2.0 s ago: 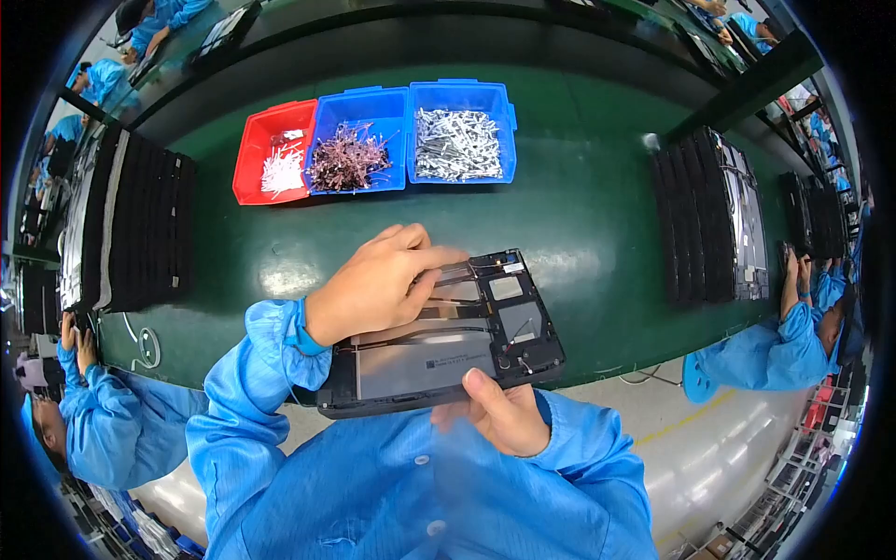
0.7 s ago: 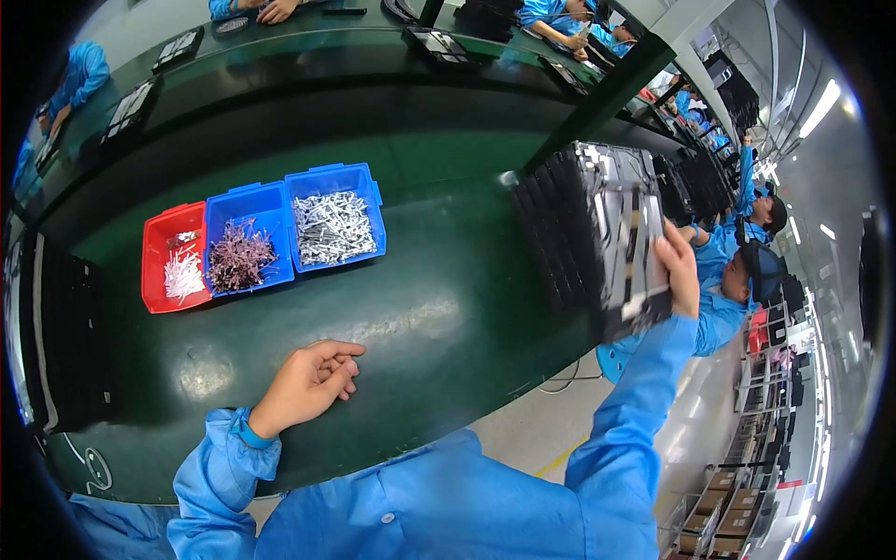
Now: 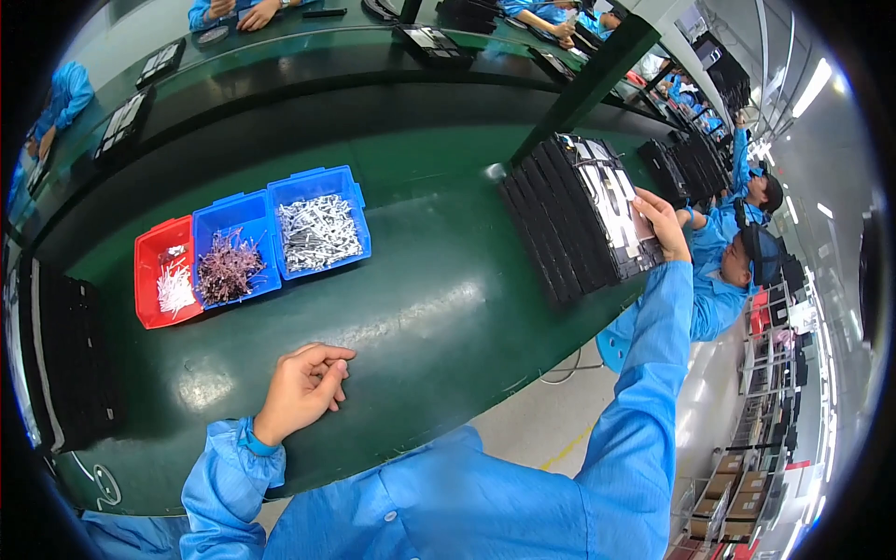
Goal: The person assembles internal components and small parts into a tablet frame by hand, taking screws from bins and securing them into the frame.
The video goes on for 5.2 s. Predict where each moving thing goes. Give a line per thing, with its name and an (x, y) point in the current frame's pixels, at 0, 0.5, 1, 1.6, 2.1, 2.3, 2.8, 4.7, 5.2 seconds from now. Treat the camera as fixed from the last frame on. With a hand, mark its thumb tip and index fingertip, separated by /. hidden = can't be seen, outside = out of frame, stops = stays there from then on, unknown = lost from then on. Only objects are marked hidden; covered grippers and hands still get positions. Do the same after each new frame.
thin adhesive strip with pink backing: hidden hidden hidden (224, 294) (223, 299) (291, 332) (314, 345) stops
left hand: (343, 366)/(353, 358) (341, 374)/(350, 368) (265, 319)/(261, 313) (221, 305)/(218, 294) (218, 311)/(214, 299) (281, 342)/(282, 328) (308, 356)/(310, 340) (310, 355)/(317, 340) (307, 355)/(307, 345)
right hand: (636, 201)/(628, 191) (643, 206)/(646, 195) (425, 213)/(424, 220) (415, 212)/(413, 215) (421, 218)/(417, 218) (351, 307)/(348, 287) (324, 351)/(322, 341) (325, 349)/(330, 345) (326, 354)/(330, 350)

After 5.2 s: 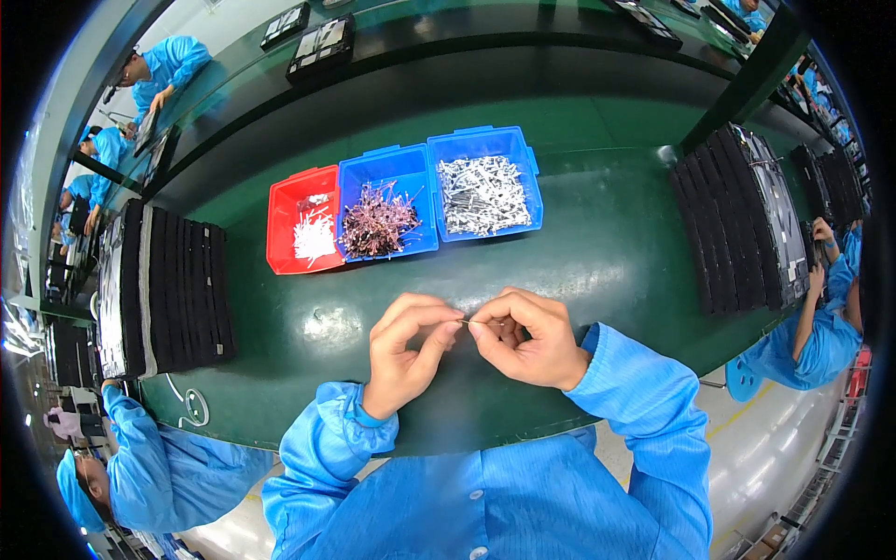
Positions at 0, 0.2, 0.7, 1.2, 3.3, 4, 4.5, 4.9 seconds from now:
thin adhesive strip with pink backing: (465, 321) (472, 317) (449, 303) stops
left hand: (454, 324)/(456, 313) (451, 318)/(451, 312) (428, 303)/(428, 298) (441, 305)/(440, 303) stops
right hand: (475, 327)/(482, 323) (487, 321)/(495, 320) (522, 257)/(529, 256) (593, 154)/(595, 152) unknown

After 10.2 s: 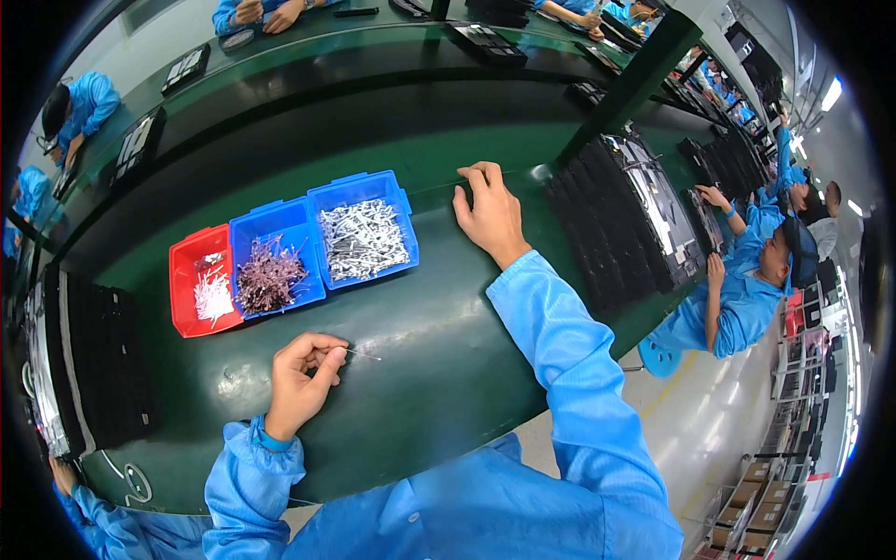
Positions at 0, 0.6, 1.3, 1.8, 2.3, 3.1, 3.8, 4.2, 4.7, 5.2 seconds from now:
open black tablet frame: (588, 95) (588, 95) (588, 95) (588, 95) (588, 95) (588, 95) (588, 95) (588, 95) (538, 103) (522, 101)
thin adhesive strip with pink backing: (360, 354) (358, 354) (356, 351) (360, 384) (361, 366) (362, 355) (354, 352) (369, 357) (378, 368) (382, 369)
left hand: (342, 351)/(343, 347) (339, 351)/(340, 346) (334, 350)/(336, 344) (337, 370)/(345, 365) (338, 360)/(346, 357) (336, 351)/(342, 348) (329, 351)/(336, 345) (345, 356)/(349, 349) (354, 366)/(358, 357) (362, 367)/(363, 360)
right hand: (464, 190)/(466, 176) (471, 190)/(472, 187) (472, 191)/(473, 186) (474, 188)/(475, 184) (477, 188)/(477, 184) (474, 188)/(476, 184) (472, 187)/(473, 179) (516, 149)/(544, 136) (540, 123)/(571, 143) (528, 121)/(527, 136)

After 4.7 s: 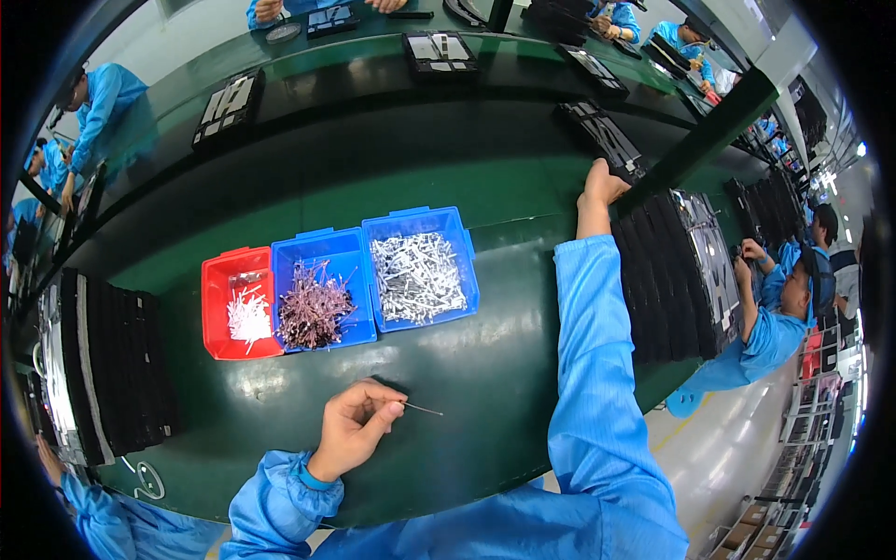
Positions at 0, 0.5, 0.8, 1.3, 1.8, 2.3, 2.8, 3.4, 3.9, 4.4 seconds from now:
open black tablet frame: (603, 140) (585, 134) (574, 145) (546, 279) (531, 348) (522, 375) (472, 437) (460, 441) stops
thin adhesive strip with pink backing: (421, 409) (425, 409) (425, 405) (420, 406) (504, 395) (517, 406) (489, 505) (428, 433) (408, 417) (401, 414)
left hand: (397, 405)/(401, 396) (405, 405)/(405, 398) (403, 403)/(405, 395) (395, 402)/(400, 393) (481, 403)/(484, 393) (498, 410)/(500, 400) (467, 501)/(470, 493) (400, 433)/(400, 426) (392, 420)/(391, 409) (387, 415)/(385, 412)
right hand: (596, 154)/(623, 177) (584, 151)/(581, 166) (565, 155)/(546, 166) (555, 341)/(510, 364) (552, 389)/(552, 372) (544, 307)/(548, 284) (486, 388)/(501, 346) (427, 446)/(424, 413) (423, 423)/(420, 416) (424, 420)/(422, 415)

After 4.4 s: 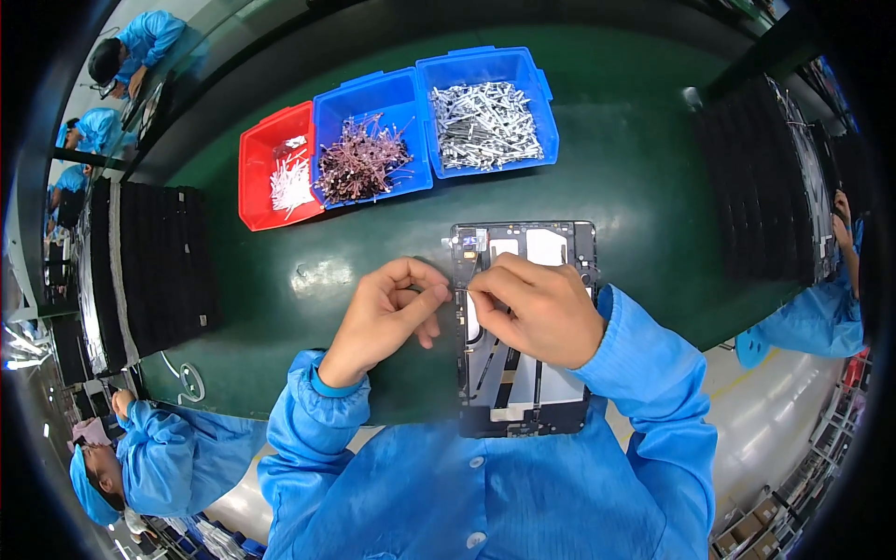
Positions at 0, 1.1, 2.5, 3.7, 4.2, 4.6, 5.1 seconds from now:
thin adhesive strip with pink backing: (459, 290) (457, 291) (466, 287) (453, 261) (455, 289) hidden hidden
left hand: (442, 291)/(441, 288) (444, 296)/(438, 291) (456, 290)/(446, 281) (436, 263)/(438, 261) (441, 284)/(447, 281) (316, 216)/(324, 217) (404, 305)/(396, 271)
right hand: (486, 297)/(483, 291) (481, 302)/(485, 295) (488, 297)/(497, 293) (481, 278)/(474, 263) (472, 289)/(468, 279) (519, 240)/(520, 230) (573, 248)/(572, 247)

